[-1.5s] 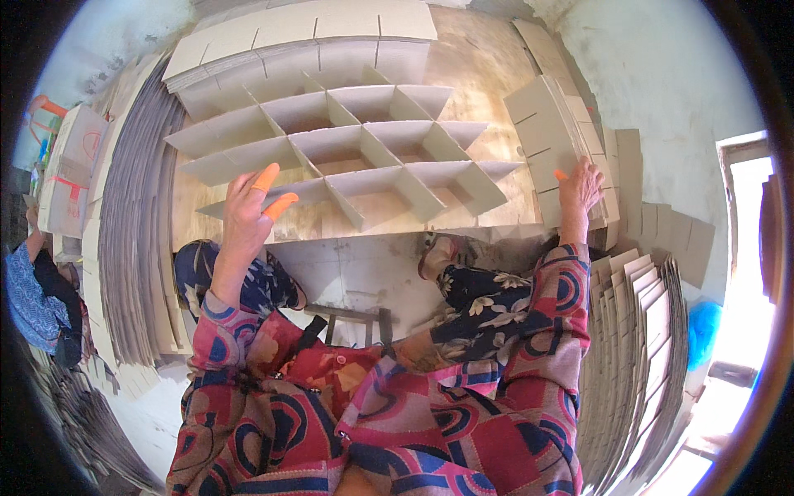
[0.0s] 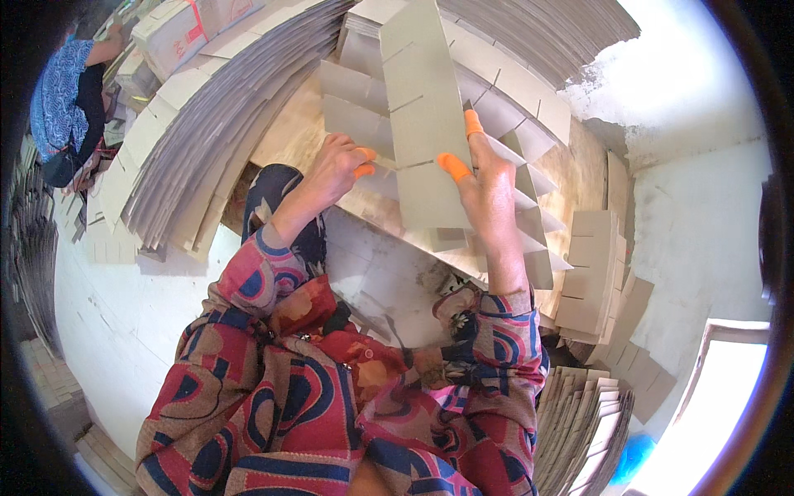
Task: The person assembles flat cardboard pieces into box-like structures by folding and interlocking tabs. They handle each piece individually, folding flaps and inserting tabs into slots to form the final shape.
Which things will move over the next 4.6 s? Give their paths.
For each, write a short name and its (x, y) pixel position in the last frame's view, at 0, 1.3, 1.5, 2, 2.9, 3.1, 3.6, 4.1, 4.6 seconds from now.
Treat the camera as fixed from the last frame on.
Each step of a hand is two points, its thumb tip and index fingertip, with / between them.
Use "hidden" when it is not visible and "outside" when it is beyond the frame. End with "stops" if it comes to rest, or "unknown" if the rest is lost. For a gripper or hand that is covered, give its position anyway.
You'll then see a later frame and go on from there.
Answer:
cardboard divider grid: (478, 174) (445, 175) (446, 173) (437, 167) (437, 154) (432, 162) (409, 138) (175, 79) (284, 27)
short slotted cardboard piece: (424, 118) (402, 123) (400, 122) (395, 129) (403, 148) hidden hidden hidden hidden
left hand: (372, 171)/(372, 160) (371, 169)/(373, 162) (372, 168)/(375, 162) (371, 164)/(375, 162) (394, 152)/(412, 105) (401, 136)/(425, 102) (375, 148)/(377, 136) (198, 96)/(191, 91) (293, 128)/(304, 121)
right hand: (449, 160)/(471, 113) (433, 155)/(431, 111) (425, 150)/(426, 109) (416, 155)/(410, 120) (475, 157)/(504, 135) (448, 183)/(474, 160) (501, 193)/(511, 177) (579, 244)/(587, 238) (591, 298)/(601, 303)

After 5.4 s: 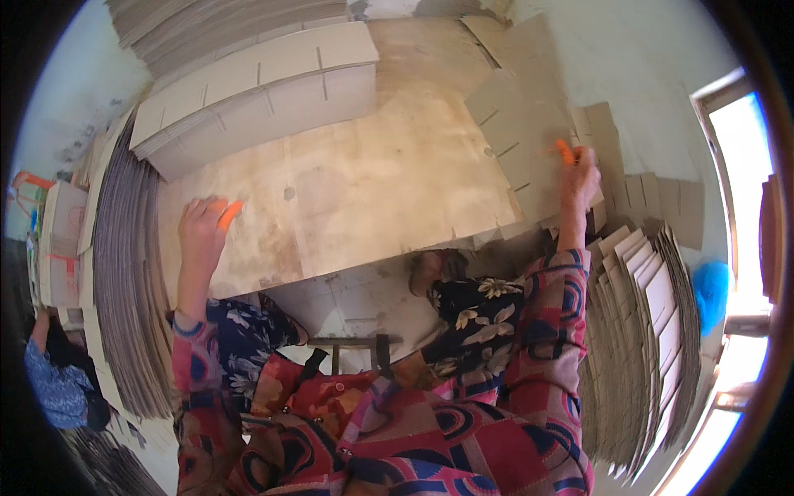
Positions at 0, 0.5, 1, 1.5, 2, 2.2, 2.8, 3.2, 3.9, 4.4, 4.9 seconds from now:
short slotted cardboard piece: (527, 124) (466, 36) (425, 51) (434, 43) (428, 42) (405, 49) (397, 70) (389, 74) (404, 53) (415, 55) (370, 60)
long slotted cardboard strip: (248, 72) (248, 72) (243, 81) (254, 143) (285, 179) (317, 181) (315, 181) (313, 185) (312, 183) (331, 197) (331, 191)
long slotted cardboard strip: hidden hidden hidden (239, 76) (239, 76) (239, 76) (244, 74) (245, 73) (237, 88) (264, 123) (287, 121)
left hand: (238, 208)/(227, 201) (294, 88)/(280, 69) (286, 86)/(292, 70) (317, 137)/(324, 115) (363, 180)/(354, 142) (308, 89)/(289, 58) (279, 85)/(278, 80) (273, 73)/(269, 72) (289, 101)/(297, 84) (323, 139)/(331, 118) (317, 140)/(326, 124)
right hand: (570, 150)/(576, 153) (492, 100)/(493, 103) (430, 123)/(424, 123) (421, 143)/(412, 127) (412, 148)/(404, 138) (390, 145)/(402, 155) (379, 146)/(396, 155) (375, 143)/(391, 153) (381, 145)/(396, 154) (384, 148)/(395, 154) (384, 152)/(389, 147)

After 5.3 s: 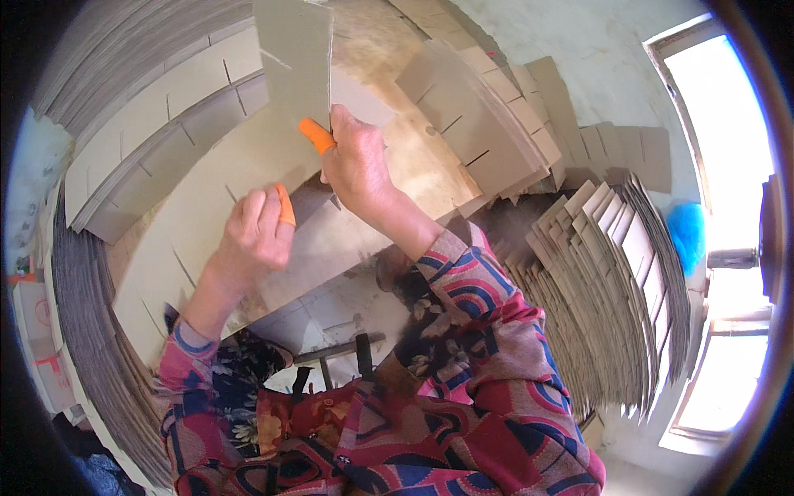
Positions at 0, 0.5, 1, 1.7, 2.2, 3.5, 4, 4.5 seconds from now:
short slotted cardboard piece: (298, 68) (303, 68) (302, 64) (304, 64) (297, 69) (309, 58) (312, 153) (351, 186)
long slotted cardboard strip: (230, 192) (274, 189) (274, 181) (277, 175) (266, 185) (234, 225) (284, 227) (270, 245)
long slotted cardboard strip: (155, 109) (155, 109) (155, 109) (159, 105) (157, 105) (232, 165) (225, 209) (219, 200)
left hand: (274, 217)/(280, 190) (187, 129)/(174, 102) (175, 115)/(177, 100) (183, 115)/(180, 107) (179, 108)/(178, 105) (251, 155)/(257, 121) (252, 179)/(254, 161) (282, 256)/(263, 225)
right hand: (323, 144)/(327, 128) (331, 143)/(335, 127) (315, 134)/(337, 134) (316, 131)/(338, 131) (312, 133)/(338, 136) (347, 128)/(359, 124) (336, 149)/(332, 147) (492, 133)/(503, 117)

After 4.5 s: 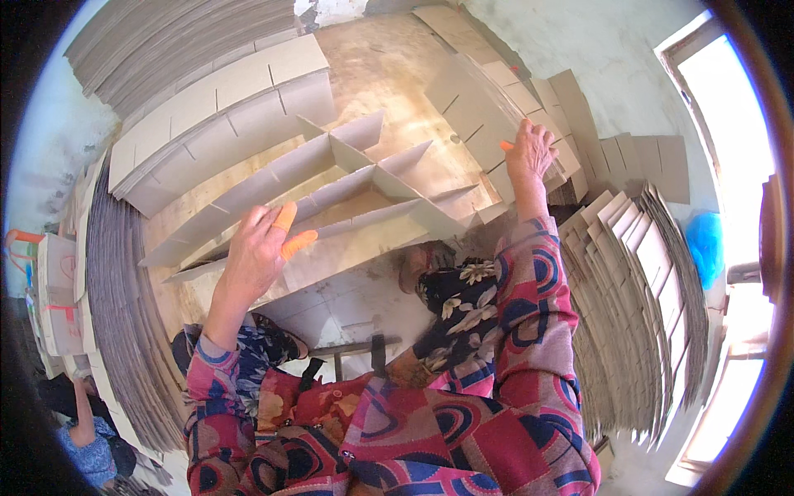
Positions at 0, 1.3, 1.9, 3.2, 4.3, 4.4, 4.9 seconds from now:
long slotted cardboard strip: (325, 233) (312, 248) (296, 260) (325, 245) stops
short slotted cardboard piece: (484, 124) (428, 115) (357, 153) (323, 197) (330, 206) stops
short slotted cardboard piece: hidden hidden (477, 136) (477, 136) (477, 136) (480, 132) (434, 97)
left hand: (306, 237)/(292, 206) (309, 255)/(298, 244) (328, 253)/(315, 244) (320, 252)/(309, 250) (300, 268)/(282, 250) (301, 268)/(284, 251) (292, 269)/(272, 254)
right hand: (512, 143)/(522, 127) (480, 143)/(489, 108) (423, 192)/(423, 137) (379, 224)/(354, 190) (530, 152)/(538, 139) (530, 150)/(538, 140) (528, 119)/(525, 119)

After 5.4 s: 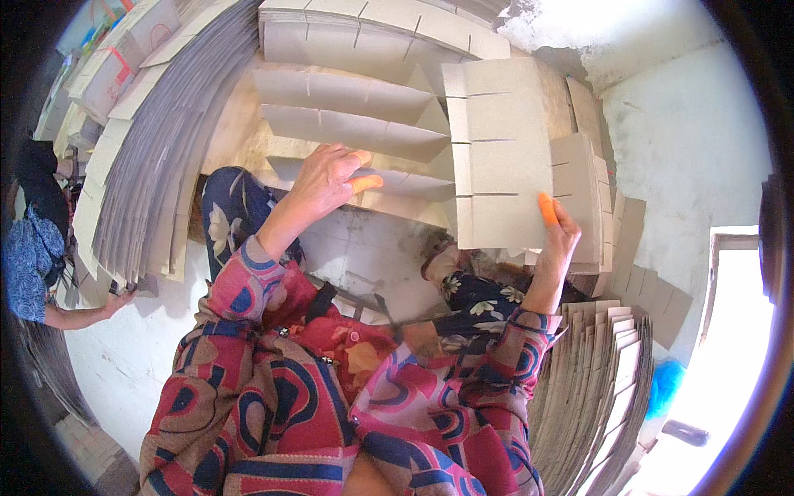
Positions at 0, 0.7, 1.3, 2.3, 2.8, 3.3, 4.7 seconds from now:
short slotted cardboard piece: (506, 151) (411, 113) (398, 125) (390, 146) (387, 139) stops
short slotted cardboard piece: (457, 155) (464, 124) (464, 124) (464, 124) (464, 124) (528, 119) (317, 119)
left hand: (376, 185)/(365, 160) (361, 175)/(361, 169) (361, 171)/(361, 167) (360, 171)/(364, 165) (359, 174)/(349, 153) (325, 168)/(317, 144) (327, 159)/(325, 157)
right hand: (548, 202)/(546, 195) (463, 172)/(482, 141) (433, 169)/(443, 135) (415, 183)/(413, 162) (492, 188)/(534, 170) (547, 167)/(562, 162) (351, 130)/(350, 111)

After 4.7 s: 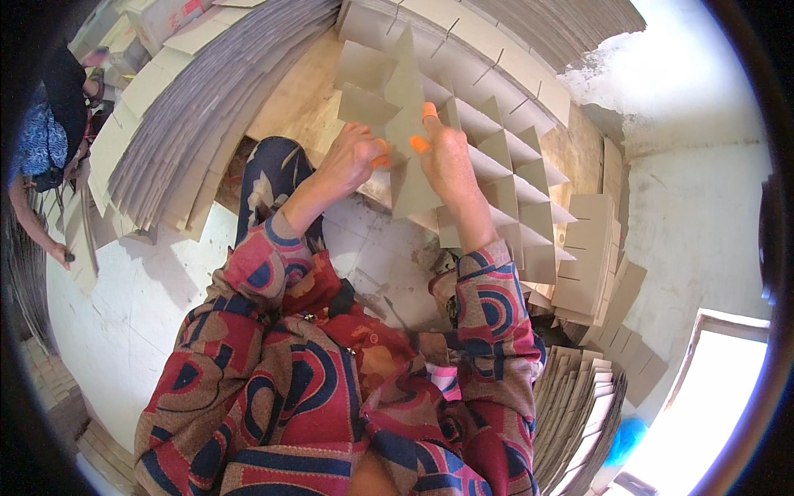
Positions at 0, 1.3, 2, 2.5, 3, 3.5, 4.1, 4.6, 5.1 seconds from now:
cardboard divider grid: hidden (452, 158) (438, 173) (369, 72) (166, 68) (213, 16) stops
short slotted cardboard piece: (586, 254) (586, 254) (586, 254) (586, 254) (586, 254) (586, 254) (586, 254) (599, 249) (645, 195)
left hand: (386, 160)/(385, 157) (399, 169)/(427, 126) (428, 145)/(450, 125) (375, 114)/(390, 88) (217, 69)/(206, 46) (311, 176)/(312, 153) (304, 172)/(307, 154) (315, 173)/(315, 158) (498, 90)/(502, 63)
right hand: (422, 141)/(425, 121) (486, 135)/(492, 133) (458, 201)/(478, 186) (546, 198)/(570, 186) (577, 230)/(585, 225) (583, 278)/(601, 283) (584, 291)/(592, 289) (611, 287)/(615, 285) (625, 231)/(631, 226)

